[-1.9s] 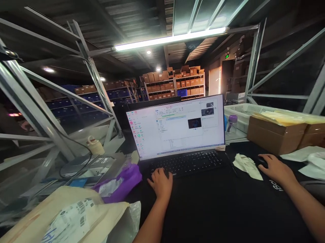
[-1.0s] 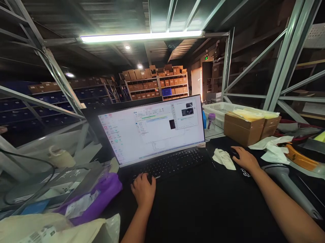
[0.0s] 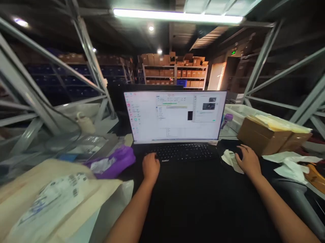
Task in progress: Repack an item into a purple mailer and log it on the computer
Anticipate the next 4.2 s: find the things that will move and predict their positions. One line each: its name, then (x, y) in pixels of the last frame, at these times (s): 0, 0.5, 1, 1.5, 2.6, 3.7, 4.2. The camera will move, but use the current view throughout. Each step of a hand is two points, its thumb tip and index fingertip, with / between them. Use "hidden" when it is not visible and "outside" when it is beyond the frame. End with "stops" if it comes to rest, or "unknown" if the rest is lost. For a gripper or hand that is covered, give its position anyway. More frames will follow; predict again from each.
black computer mouse: (239, 153) (245, 159) stops
right hand: (234, 153)/(235, 147) (169, 158)/(168, 152) (184, 154)/(178, 149) (182, 153)/(176, 148) (168, 158)/(167, 152) (168, 157)/(165, 153) (167, 160)/(167, 151)

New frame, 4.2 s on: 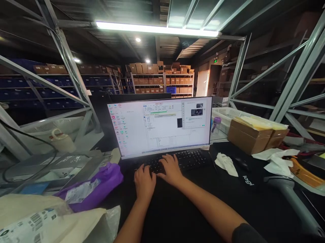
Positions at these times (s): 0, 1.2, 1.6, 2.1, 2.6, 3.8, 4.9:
black computer mouse: (242, 165) (239, 159) (238, 160) stops
right hand: (160, 173)/(159, 163) (236, 156)/(238, 154) (235, 161)/(234, 154) (233, 161)/(231, 155) (234, 161)/(232, 156) stops

